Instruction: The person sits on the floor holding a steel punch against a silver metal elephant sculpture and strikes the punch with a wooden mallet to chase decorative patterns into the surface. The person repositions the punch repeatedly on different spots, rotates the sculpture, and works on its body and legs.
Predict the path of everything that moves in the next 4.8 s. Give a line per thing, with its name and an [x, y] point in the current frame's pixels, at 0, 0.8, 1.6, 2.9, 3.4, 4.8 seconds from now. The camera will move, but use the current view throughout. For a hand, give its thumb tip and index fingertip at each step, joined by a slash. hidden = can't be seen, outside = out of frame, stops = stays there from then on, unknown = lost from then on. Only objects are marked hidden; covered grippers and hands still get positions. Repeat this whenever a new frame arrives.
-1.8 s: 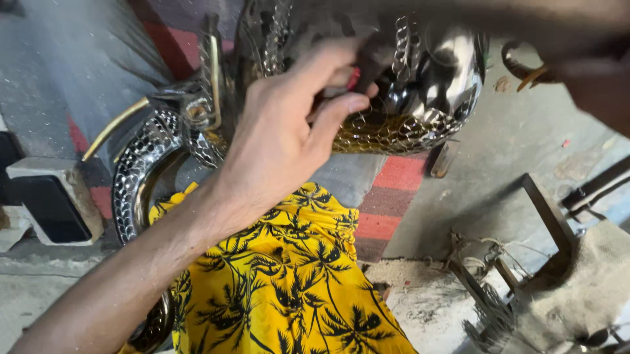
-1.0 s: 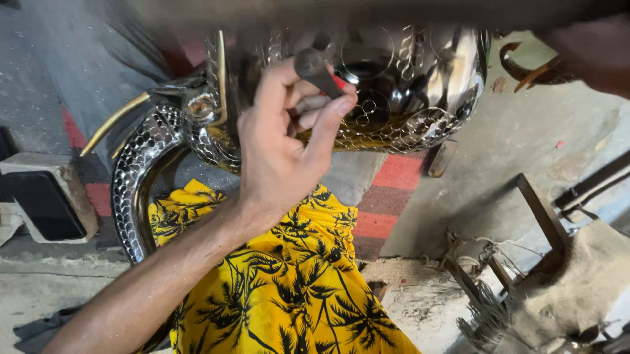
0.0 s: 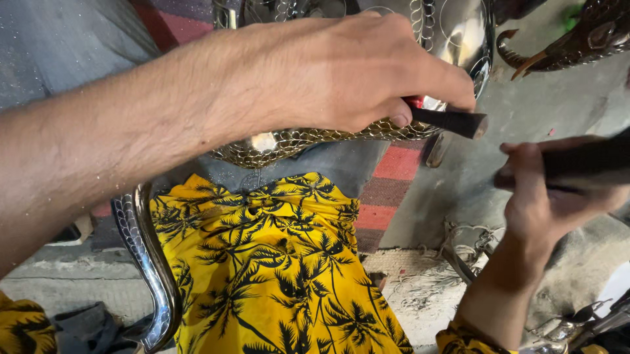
steel punch with red band: [441, 118] [422, 154] [377, 23] [420, 34] [423, 54] [468, 119]
wooden mallet bar: [581, 165] [550, 255] outside outside [488, 3] [608, 164]
left hand: [412, 126]/[475, 102] [382, 117]/[446, 158] [384, 67]/[378, 4] [412, 70]/outside [410, 84]/[422, 33] [411, 93]/[486, 108]
right hand: [526, 147]/[557, 144] [493, 170]/[516, 181] [574, 68]/[579, 63] [534, 15]/[551, 14] [549, 46]/[579, 32] [515, 149]/[559, 145]

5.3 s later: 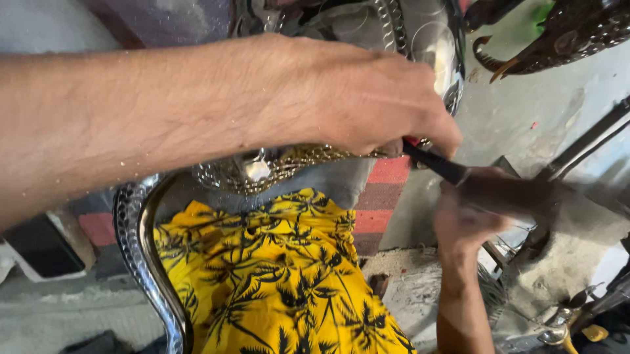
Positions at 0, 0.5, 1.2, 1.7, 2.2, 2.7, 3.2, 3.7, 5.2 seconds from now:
silver metal elephant sculpture: [333, 79] [333, 79] [333, 79] [333, 79] [333, 79] [330, 80] [345, 86] [350, 115] hidden
steel punch with red band: [431, 159] [453, 140] [434, 171] [436, 170] outside [228, 22] [205, 46] [197, 143] [236, 29]
wooden mallet bar: [537, 205] [545, 180] [509, 234] [565, 247] [450, 123] hidden hidden hidden hidden
left hand: [384, 144]/[418, 144] [407, 142]/[476, 142] [403, 129]/[451, 161] [413, 128]/[453, 147] outside [223, 8]/[240, 24] [200, 20]/[217, 34] [175, 135]/[200, 129] unknown
right hand: [470, 171]/[485, 176] [444, 176]/[456, 178] [479, 176]/[507, 187] [501, 194]/[501, 194] [406, 158]/[415, 157] [448, 96]/[434, 89] [473, 78]/[441, 43] [467, 116]/[445, 71] unknown

